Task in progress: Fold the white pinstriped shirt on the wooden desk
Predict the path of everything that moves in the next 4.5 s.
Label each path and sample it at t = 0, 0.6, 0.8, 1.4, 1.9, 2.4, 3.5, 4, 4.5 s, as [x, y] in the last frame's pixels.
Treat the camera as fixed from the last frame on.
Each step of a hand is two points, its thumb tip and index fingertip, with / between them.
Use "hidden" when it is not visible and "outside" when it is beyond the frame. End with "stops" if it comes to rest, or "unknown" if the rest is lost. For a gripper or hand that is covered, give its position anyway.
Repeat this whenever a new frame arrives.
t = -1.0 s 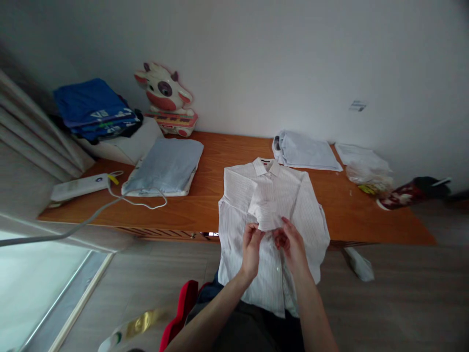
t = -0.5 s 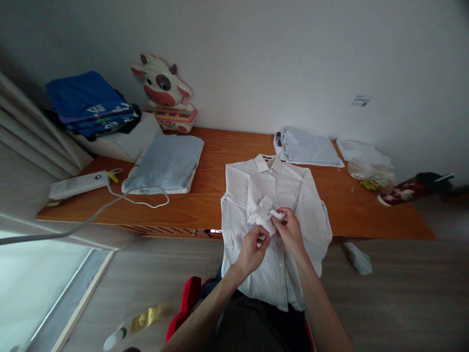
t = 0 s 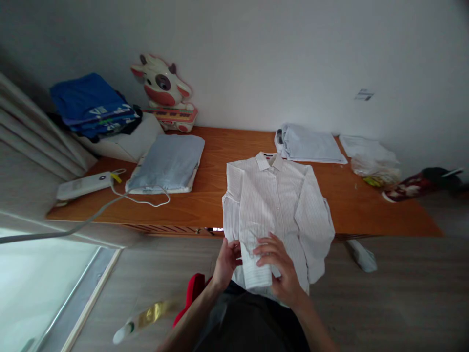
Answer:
left hand: [228, 237]/[244, 242] [235, 250]/[234, 250] [232, 252]/[231, 253] [232, 248]/[227, 241] [235, 259]/[234, 258] [237, 262]/[237, 261] [234, 264]/[232, 273] unknown
right hand: [264, 268]/[258, 266] [260, 280]/[253, 277] [261, 278]/[255, 273] [252, 265]/[255, 254] [288, 261]/[286, 255] [318, 262]/[314, 256] [318, 263]/[318, 260] [261, 225]/[257, 213] [217, 187]/[227, 173]

